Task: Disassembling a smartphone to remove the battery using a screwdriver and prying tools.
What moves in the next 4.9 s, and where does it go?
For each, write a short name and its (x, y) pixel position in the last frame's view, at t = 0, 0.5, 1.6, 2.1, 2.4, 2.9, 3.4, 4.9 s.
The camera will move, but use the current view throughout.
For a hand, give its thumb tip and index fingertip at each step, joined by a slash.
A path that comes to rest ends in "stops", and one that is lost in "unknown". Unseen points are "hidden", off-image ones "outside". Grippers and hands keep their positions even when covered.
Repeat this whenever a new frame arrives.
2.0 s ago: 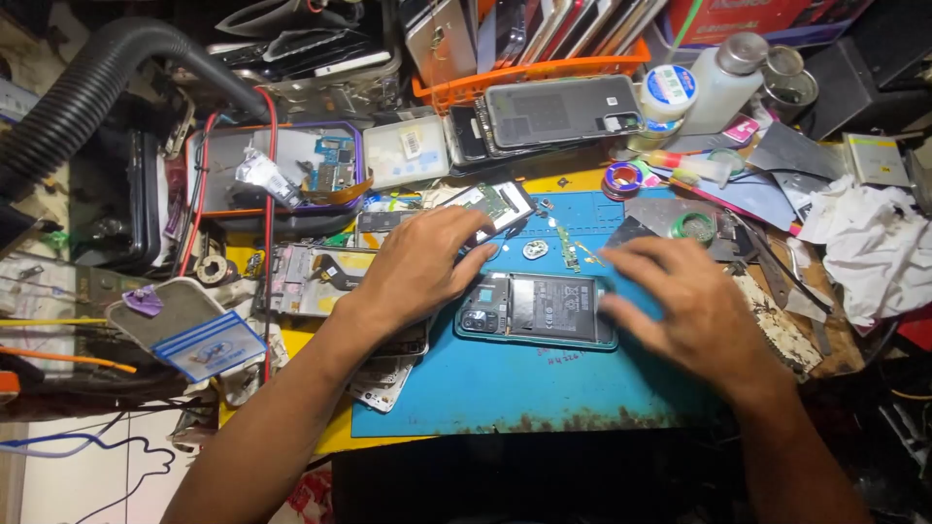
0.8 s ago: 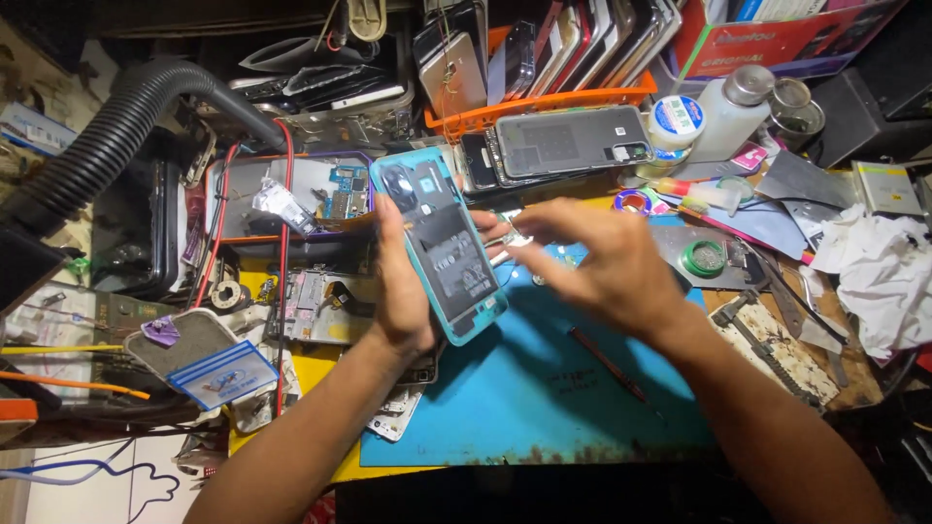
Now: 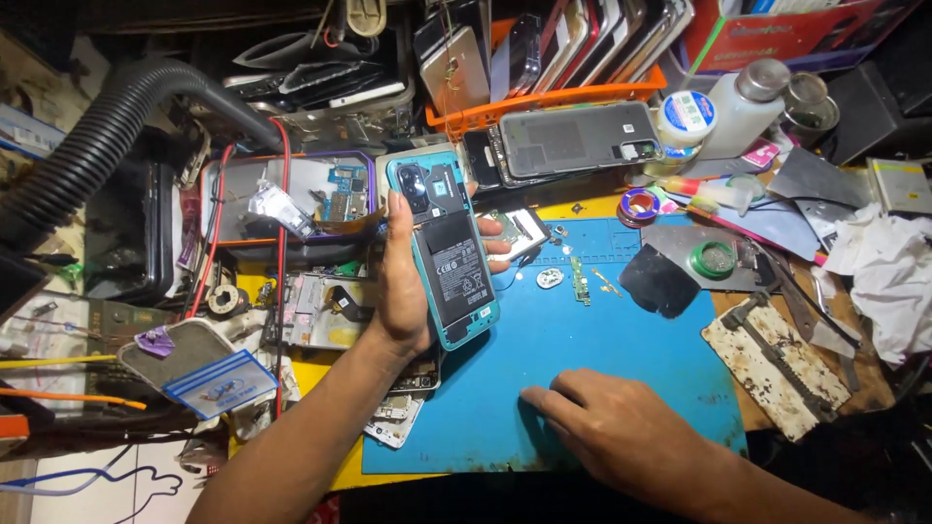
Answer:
teal smartphone with exposed battery: (444, 250) (448, 258) (511, 318) (496, 299) (496, 303) stops
small round silver part: (549, 278) (546, 283) (511, 137) stops
black camera lens cover: (412, 188) (419, 193) (519, 252) (493, 234) (494, 238) (493, 242) (494, 245) (498, 236)
left hand: (390, 201)/(479, 194) (394, 209)/(485, 192) (497, 241)/(567, 287) (471, 232)/(544, 257) (474, 233)/(546, 259) (472, 238)/(533, 265) (474, 246)/(538, 279) (476, 242)/(541, 287)
right hand: (557, 425)/(523, 393) (571, 294)/(550, 271) (556, 185)/(550, 122) (602, 244)/(578, 218) (538, 234)/(527, 212) (507, 266)/(504, 252) (506, 269)/(503, 253) (524, 266)/(497, 246)

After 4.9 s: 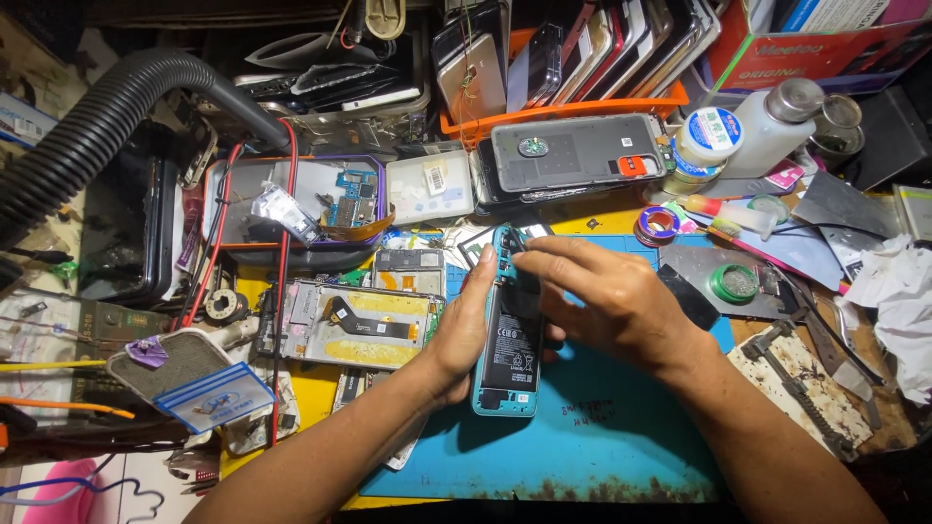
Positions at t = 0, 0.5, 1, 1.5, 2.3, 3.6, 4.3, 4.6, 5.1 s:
teal smartphone with exposed battery: (510, 325) (514, 321) (523, 342) (524, 344) (520, 341) (513, 323) (371, 218) (376, 219) (396, 224)
black camera lens cover: (514, 247) (595, 152) (573, 141) stops
left hand: (489, 253)/(555, 302) (494, 256)/(555, 300) (548, 322)/(559, 312) (539, 347)/(565, 316) (534, 352)/(564, 317) (543, 320)/(552, 303) (371, 191)/(401, 167) (374, 190)/(405, 170) (395, 196)/(407, 179)
right hand: (541, 281)/(513, 259) (622, 155)/(615, 122) (611, 124)/(605, 94) (591, 147)/(585, 120) (555, 297)/(539, 289) (584, 246)/(571, 231) (455, 243)/(447, 235) (453, 229)/(446, 229) (492, 243)/(485, 234)

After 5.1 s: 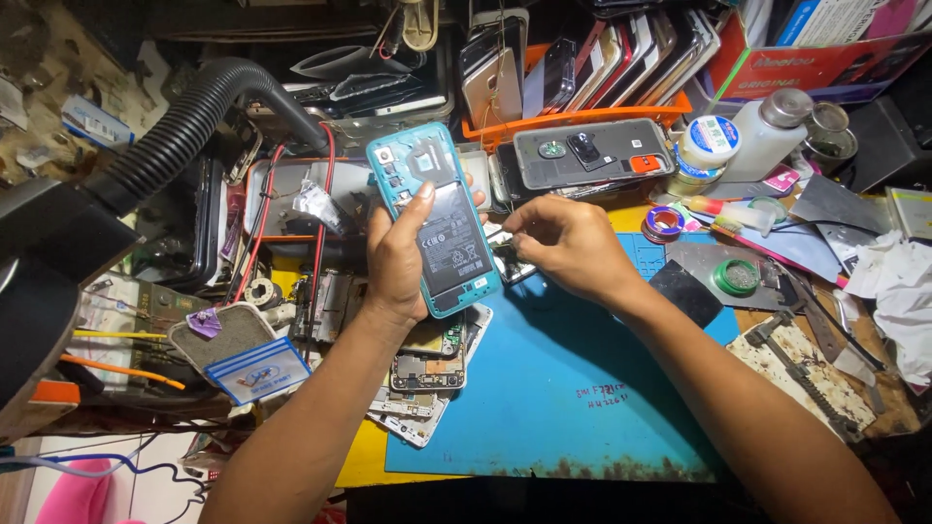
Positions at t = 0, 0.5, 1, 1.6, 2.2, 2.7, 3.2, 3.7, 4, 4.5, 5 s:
teal smartphone with exposed battery: (434, 220) (479, 254) (491, 254) (493, 255) (494, 254) (492, 255) (488, 250) (489, 252) (491, 252) (496, 249) (480, 238)
SIM ejector pin on a string: (505, 240) (547, 222) (545, 216) (545, 215) (544, 215) (543, 213) (543, 214) (542, 213) (541, 214) (544, 218) hidden
left hand: (435, 194)/(444, 179) (488, 222)/(484, 195) (505, 224)/(504, 193) (506, 225)/(504, 192) (507, 225)/(505, 192) (507, 224)/(503, 191) (502, 219)/(500, 184) (498, 221)/(499, 188) (502, 220)/(502, 186) (509, 225)/(495, 180) (488, 216)/(457, 170)
right hand: (518, 241)/(512, 233) (557, 220)/(561, 197) (552, 222)/(566, 206) (554, 219)/(567, 211) (555, 217)/(569, 208) (552, 217)/(565, 211) (556, 215)/(564, 198) (552, 217)/(561, 205) (553, 217)/(562, 205) (555, 222)/(555, 212) (564, 215)/(560, 199)

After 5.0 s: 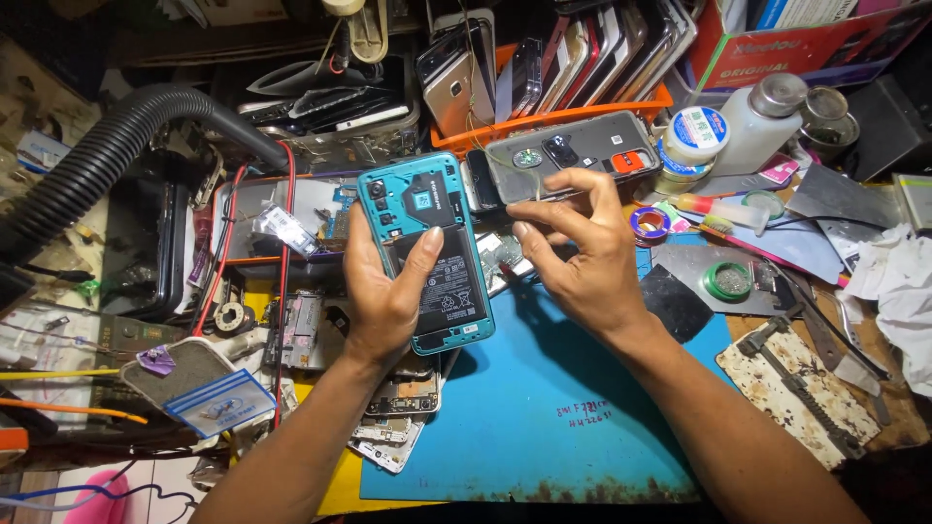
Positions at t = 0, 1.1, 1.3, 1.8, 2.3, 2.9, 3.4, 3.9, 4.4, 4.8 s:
teal smartphone with exposed battery: (428, 253) (483, 249) (476, 245) (434, 209) (445, 214) stops
left hand: (433, 229)/(400, 182) (410, 207)/(499, 221) (467, 249)/(487, 222) (442, 221)/(436, 202) (449, 229)/(443, 205) (444, 225)/(441, 203) (442, 223)/(436, 200) (444, 222)/(437, 200) (442, 221)/(436, 199) (446, 226)/(444, 200)
right hand: (519, 223)/(513, 207) (525, 242)/(510, 236) (511, 249)/(489, 242) (499, 261)/(497, 231) (501, 265)/(496, 241) (499, 260)/(495, 240) (509, 250)/(497, 239) (496, 266)/(495, 242) (510, 246)/(509, 229) (597, 129)/(596, 106)

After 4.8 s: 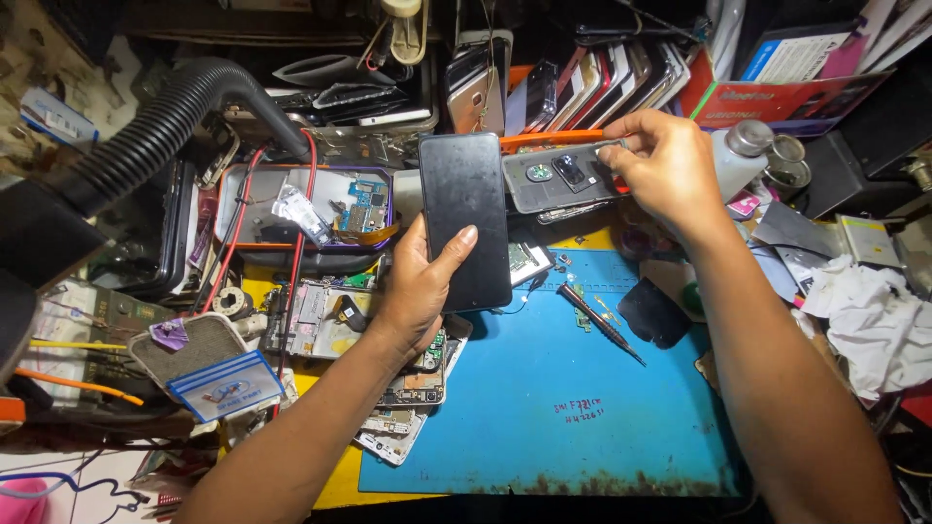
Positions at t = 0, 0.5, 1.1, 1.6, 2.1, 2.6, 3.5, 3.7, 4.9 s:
teal smartphone with exposed battery: (466, 223) (469, 224) (465, 217) (476, 244) (507, 242) (502, 239) (494, 237) stops
left hand: (472, 228)/(468, 205) (474, 228)/(472, 208) (469, 230)/(457, 206) (481, 239)/(464, 197) (511, 238)/(495, 197) (511, 238)/(494, 196) (506, 247)/(494, 218) (505, 247)/(495, 220) (502, 241)/(502, 219)
right hand: (606, 155)/(606, 135) (600, 157)/(603, 135) (805, 446)/(816, 434) outside (870, 518)/(886, 521) (838, 505)/(850, 504) unknown

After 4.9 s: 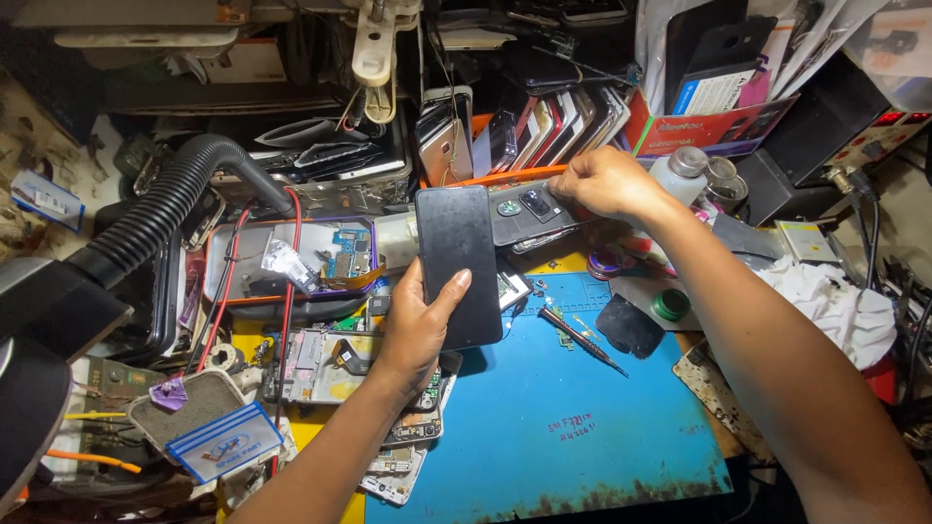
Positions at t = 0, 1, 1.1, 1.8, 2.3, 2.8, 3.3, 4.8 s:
teal smartphone with exposed battery: (459, 268) (462, 268) (464, 267) (458, 266) (443, 249) (462, 248) (551, 323) (527, 341)
left hand: (468, 270)/(466, 250) (472, 273)/(468, 251) (473, 273)/(469, 250) (462, 269)/(460, 247) (445, 254)/(437, 231) (478, 263)/(412, 212) (527, 362)/(525, 270) (529, 399)/(509, 292)
right hand: (551, 184)/(565, 198) (571, 179)/(567, 168) (569, 181)/(562, 171) (564, 181)/(553, 172) (486, 308)/(476, 282) (519, 277)/(507, 262) (576, 293)/(565, 295) (857, 505)/(858, 494)

